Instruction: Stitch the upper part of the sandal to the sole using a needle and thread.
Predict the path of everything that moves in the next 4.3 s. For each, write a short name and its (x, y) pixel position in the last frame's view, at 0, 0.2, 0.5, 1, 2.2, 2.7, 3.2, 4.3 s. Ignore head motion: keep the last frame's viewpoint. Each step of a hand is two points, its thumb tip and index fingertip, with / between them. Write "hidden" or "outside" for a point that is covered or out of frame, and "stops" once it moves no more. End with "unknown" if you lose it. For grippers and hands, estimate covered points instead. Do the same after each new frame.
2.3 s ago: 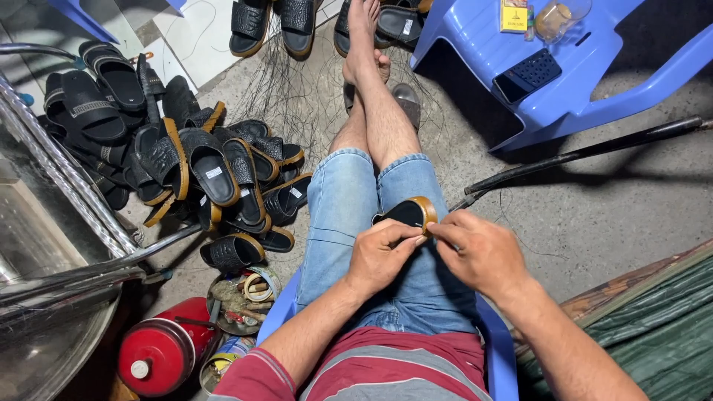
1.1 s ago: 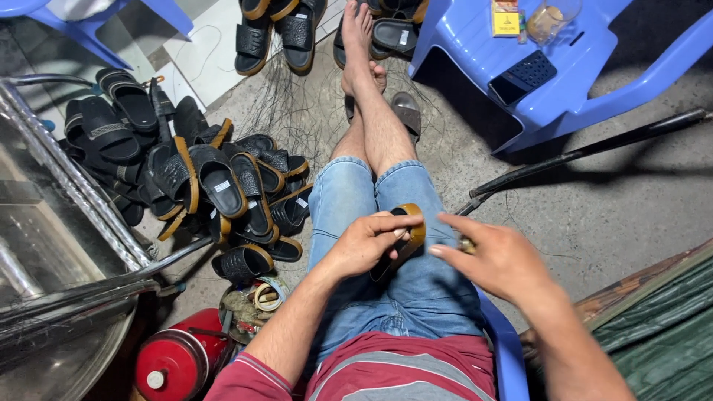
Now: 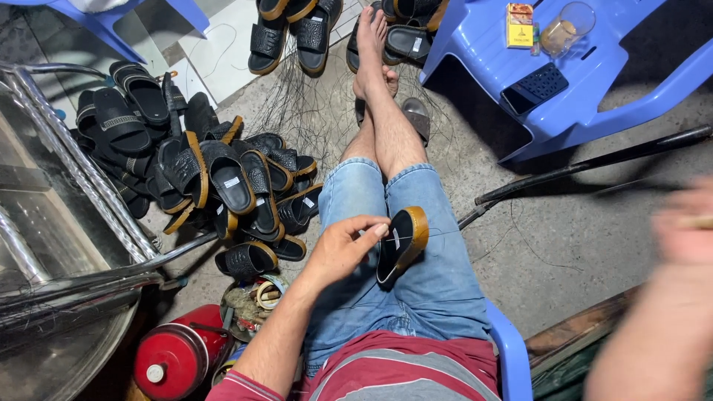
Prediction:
black sandal with tan sole: (401, 243) (401, 243) (401, 243) (408, 242) (405, 231) (410, 226) (413, 240) (415, 237)
stitching awl with brass handle: (700, 223) (565, 229) (458, 233) (467, 240) hidden hidden hidden (474, 236)
black stitching thread: (441, 234) (442, 231) (436, 224) (437, 238) (341, 233) (343, 235) hidden (438, 233)
left hand: (384, 230)/(391, 222) (383, 249)/(393, 241) (384, 259)/(396, 263) (404, 247)/(415, 232) (412, 245)/(411, 238) (424, 244)/(425, 236) (402, 252)/(405, 255) (412, 247)/(427, 218)
right hand: (635, 169)/(634, 193) (536, 211)/(536, 190) (441, 240)/(435, 232) (444, 242)/(433, 238) (441, 242)/(429, 238) (449, 241)/(441, 239) (442, 247)/(434, 241) (444, 235)/(442, 232)

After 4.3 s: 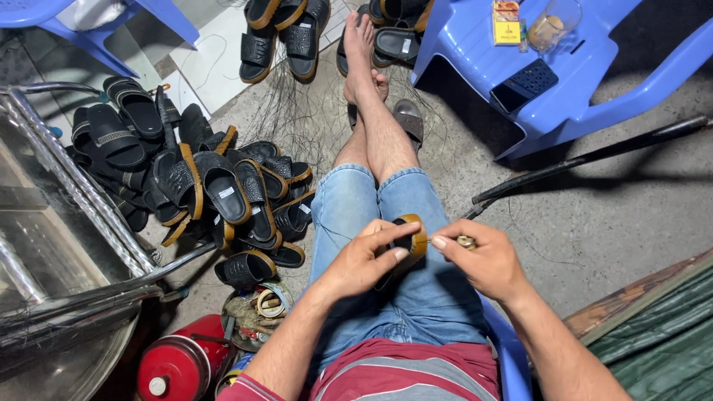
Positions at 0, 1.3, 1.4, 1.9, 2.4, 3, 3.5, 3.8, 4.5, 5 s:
black sandal with tan sole: (405, 244) (387, 248) (387, 248) (393, 241) (397, 238) (385, 234) (385, 234) (387, 230) stops
stitching awl with brass handle: (465, 241) (458, 236) (457, 236) (450, 232) (442, 242) (438, 256) hidden hidden hidden hidden
black stitching thread: (429, 238) (424, 238) (421, 240) (419, 237) hidden hidden (344, 250) (320, 262) (325, 263) (316, 258)
left hand: (403, 254)/(417, 224) (372, 255)/(382, 247) (371, 258)/(383, 251) (393, 257)/(394, 235) (404, 258)/(392, 224) (397, 261)/(399, 252) (322, 255)/(325, 251) (401, 256)/(397, 247) (414, 253)/(412, 249) (404, 263)/(409, 257)
right hand: (435, 241)/(433, 238) (557, 203)/(553, 178) (449, 233)/(443, 212) (426, 238)/(421, 236) (417, 244)/(415, 243) (421, 254)/(414, 246) (442, 262)/(422, 248) (432, 258)/(416, 249) (433, 256)/(423, 247) (429, 261)/(419, 252)

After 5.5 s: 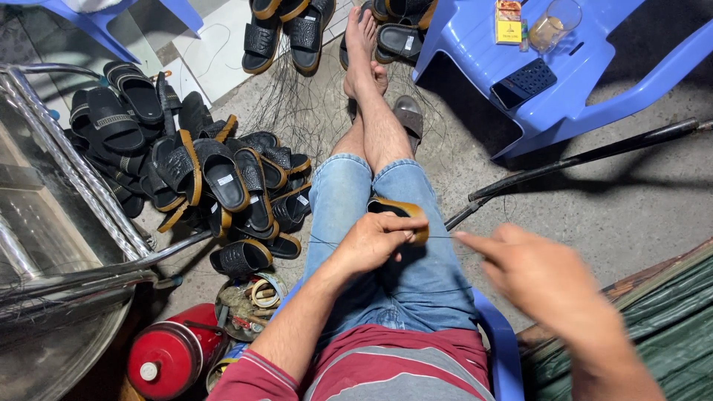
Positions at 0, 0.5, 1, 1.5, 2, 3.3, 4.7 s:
stitching awl with brass handle: hidden (455, 239) (414, 251) (431, 241) (446, 232) hidden hidden
black stitching thread: (439, 236) (424, 239) (379, 244) (430, 232) (373, 263) hidden hidden
left hand: (413, 236)/(429, 222) (397, 244)/(406, 212) (386, 251)/(384, 210) (369, 246)/(378, 236) (358, 286)/(371, 291) (389, 243)/(392, 230) (409, 241)/(417, 233)
right hand: (478, 268)/(453, 242) (432, 238)/(427, 238) (401, 250)/(388, 239) unknown

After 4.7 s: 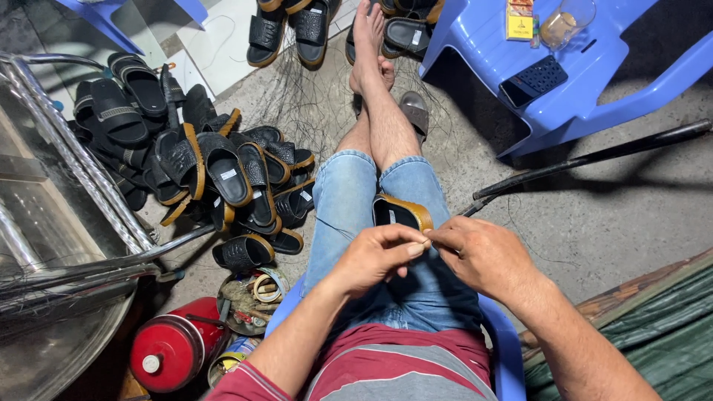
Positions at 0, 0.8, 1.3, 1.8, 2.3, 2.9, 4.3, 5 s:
black stitching thread: hidden (431, 232) (394, 248) (439, 236) (430, 235) hidden (336, 244) (333, 234)
left hand: (418, 244)/(426, 236) (404, 239)/(419, 220) (396, 246)/(394, 213) (385, 254)/(396, 244) (380, 277)/(392, 270) (421, 257)/(418, 230) (424, 243)/(426, 238) (410, 239)/(412, 218)
right hand: (438, 249)/(430, 241) (439, 237)/(434, 229) (413, 244)/(408, 234) unknown

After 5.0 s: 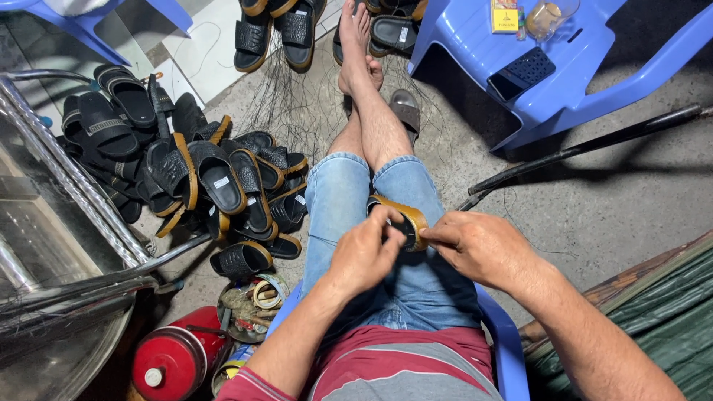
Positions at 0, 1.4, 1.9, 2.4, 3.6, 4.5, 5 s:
black sandal with tan sole: (399, 221) (389, 222) (389, 222) (390, 218) (381, 206) stops
black stitching thread: (323, 238) (431, 223) (406, 183) (411, 181) hidden (321, 240) (325, 245)
left hand: (400, 238)/(401, 218) (375, 239)/(384, 232) (384, 291)/(397, 298) (395, 240)/(388, 215) (373, 236)/(378, 234) (401, 246)/(399, 238) (406, 244)/(407, 241)

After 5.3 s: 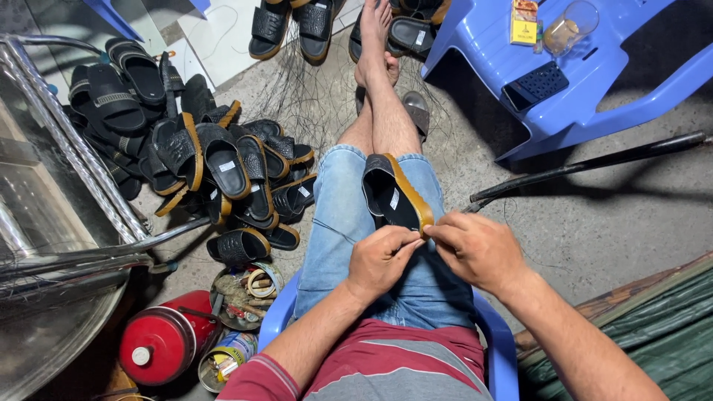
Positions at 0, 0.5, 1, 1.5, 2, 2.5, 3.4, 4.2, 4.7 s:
black stitching thread: (334, 229) (334, 225) (480, 231) (324, 226) (331, 231) (333, 233) hidden (400, 237) (436, 227)
left hand: (416, 238)/(419, 234) (416, 235)/(422, 226) (412, 231)/(429, 218) (399, 241)/(401, 222) (411, 237)/(414, 233) (414, 241)/(416, 238) (411, 233)/(428, 220) (392, 250)/(398, 205) (383, 230)/(389, 226)
right hand: (435, 239)/(430, 234) (433, 246)/(428, 239) (535, 244)/(510, 216) (441, 245)/(427, 237) (443, 243)/(429, 238) (435, 243)/(431, 241) (456, 262)/(435, 239) (430, 237)/(417, 242) (461, 221)/(459, 203)

